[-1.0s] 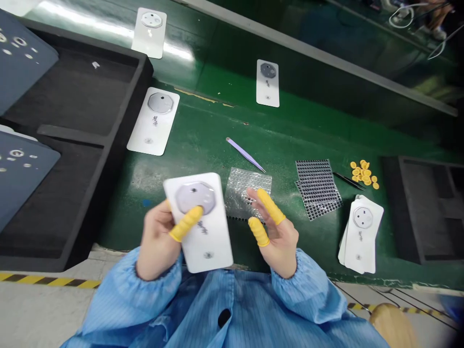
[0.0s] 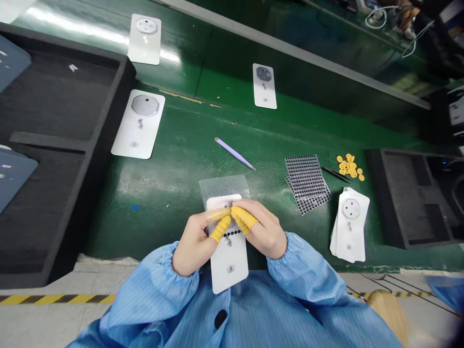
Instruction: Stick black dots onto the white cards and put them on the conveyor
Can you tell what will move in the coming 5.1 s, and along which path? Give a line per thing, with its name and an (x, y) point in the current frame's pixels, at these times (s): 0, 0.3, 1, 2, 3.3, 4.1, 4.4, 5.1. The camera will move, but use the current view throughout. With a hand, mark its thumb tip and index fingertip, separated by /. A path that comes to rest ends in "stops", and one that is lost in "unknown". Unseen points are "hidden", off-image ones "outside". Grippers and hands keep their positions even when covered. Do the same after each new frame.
white card with round camera ring: (228, 246) (224, 240) (195, 236) (219, 250) (222, 240) (223, 243) (197, 288) (241, 293)
clear plastic sheet with black dots: (227, 204) (222, 203) (241, 193) stops
left hand: (231, 227)/(241, 215) (218, 223)/(235, 213) (193, 225)/(180, 189) (224, 237)/(227, 246) (228, 230)/(232, 224) (232, 208)/(231, 213) unknown
right hand: (240, 219)/(229, 209) (234, 211)/(228, 207) (245, 211)/(240, 203) (234, 249)/(217, 220) (241, 223)/(253, 193) (234, 216)/(239, 179) (267, 217)/(254, 188) (287, 241)/(278, 207)

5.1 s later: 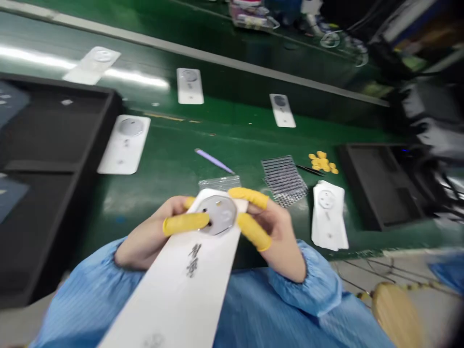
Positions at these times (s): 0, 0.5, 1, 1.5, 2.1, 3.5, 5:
white card with round camera ring: (194, 263) (281, 231) (320, 209) stops
white card with round camera ring: (282, 110) (282, 110) (285, 112) (248, 112) (175, 212) (210, 219) (215, 223)
clear plastic sheet with black dots: (220, 188) (220, 188) (220, 188) (220, 188) (220, 191) (199, 206) (203, 197)
right hand: (234, 219)/(230, 195) (306, 209)/(303, 200) (294, 131)/(308, 121) (253, 141)/(262, 130) (241, 205)/(236, 195) (218, 213)/(209, 208) (209, 227)/(197, 199)

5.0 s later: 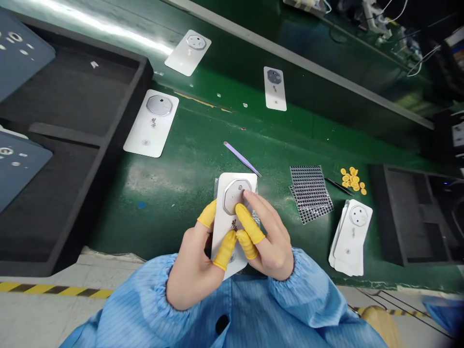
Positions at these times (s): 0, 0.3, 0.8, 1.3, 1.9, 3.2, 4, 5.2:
white card with round camera ring: (233, 224) (234, 228) (242, 234) (236, 233) (180, 208) (238, 241) (161, 232) (234, 252)
clear plastic sheet with black dots: (239, 203) (239, 203) (239, 203) (239, 203) (235, 204) (228, 204) (248, 196) (248, 196)
left hand: (236, 243)/(231, 201) (238, 246)/(233, 202) (247, 230)/(243, 203) (241, 225)/(232, 210) (178, 190)/(168, 182) (230, 223)/(244, 215) (162, 211)/(131, 179) (226, 221)/(230, 204)
right hand: (241, 237)/(239, 209) (243, 239)/(239, 212) (254, 216)/(270, 184) (241, 224)/(254, 199) (246, 211)/(244, 197) (244, 220)/(231, 213) (251, 208)/(249, 204) (252, 223)/(260, 194)

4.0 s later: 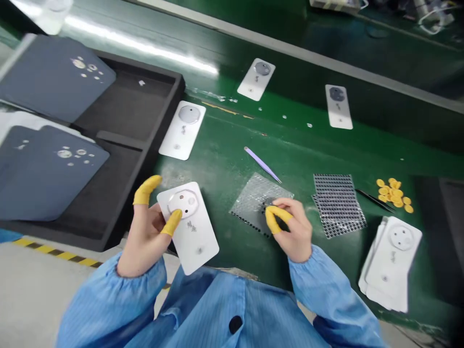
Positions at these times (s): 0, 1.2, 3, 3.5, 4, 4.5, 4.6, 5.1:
white card with round camera ring: (189, 227) (252, 254) hidden (400, 252) stops
white card with round camera ring: (339, 106) (339, 106) (365, 117) (341, 139) (305, 173) (243, 231) (243, 230) (239, 229)
clear plastic sheet with black dots: (260, 203) (260, 203) (260, 203) (260, 203) (261, 200) (249, 212) (244, 207) (241, 210)
left hand: (187, 209)/(164, 178) (244, 224)/(249, 208) (245, 200)/(235, 186) (261, 209)/(242, 175) unknown
right hand: (269, 214)/(267, 210) (269, 229)/(280, 202) (380, 126)/(389, 123) unknown

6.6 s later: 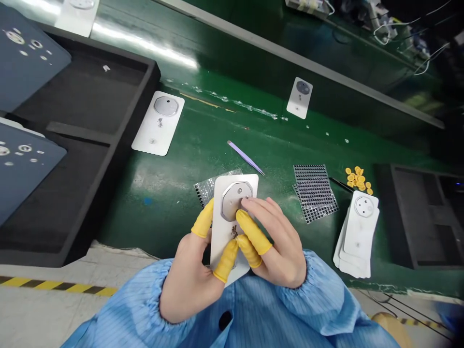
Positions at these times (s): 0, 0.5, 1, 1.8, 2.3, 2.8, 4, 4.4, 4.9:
white card with round camera ring: (233, 228) (234, 225) (223, 234) (178, 228) (228, 236) (225, 235) (241, 242) (243, 238) (238, 235)
clear plastic sheet with black dots: (218, 192) (218, 192) (218, 192) (223, 195) (223, 202) (227, 204) (240, 189) stops
left hand: (240, 250)/(231, 200) (238, 247)/(234, 210) (236, 233)/(231, 230) (180, 208)/(172, 205) (236, 222)/(237, 213) (230, 224)/(239, 214) (244, 242)/(251, 226) (243, 246)/(256, 225) (238, 243)/(249, 218)
right hand: (247, 236)/(236, 221) (248, 227)/(243, 207) (245, 225)/(245, 211) (235, 204)/(228, 200) (239, 220)/(233, 210) (244, 220)/(234, 218) (256, 233)/(239, 220) (252, 252)/(244, 224) (241, 241)/(235, 211)

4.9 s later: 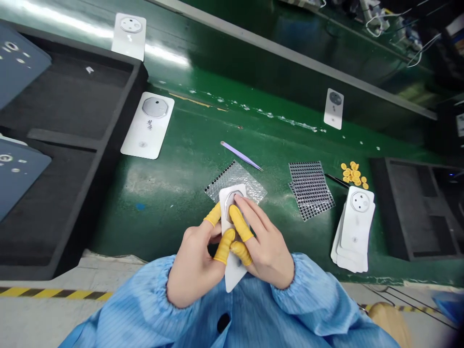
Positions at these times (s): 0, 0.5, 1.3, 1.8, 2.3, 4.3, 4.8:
white card with round camera ring: (234, 236) (238, 249) (272, 239) (362, 223) stops
white card with round camera ring: (334, 108) (334, 108) (334, 108) (334, 108) (390, 84) hidden (223, 229)
clear plastic sheet with black dots: (234, 189) (234, 189) (234, 189) (234, 189) (234, 189) (238, 208) (244, 220)
left hand: (233, 246)/(243, 220) (241, 231)/(244, 225) (255, 224)/(252, 214) unknown
right hand: (235, 244)/(228, 214) (251, 224)/(260, 191) (293, 225)/(301, 194) (367, 174)/(380, 163) (357, 109)/(363, 109) (242, 230)/(234, 219) (255, 230)/(249, 221)

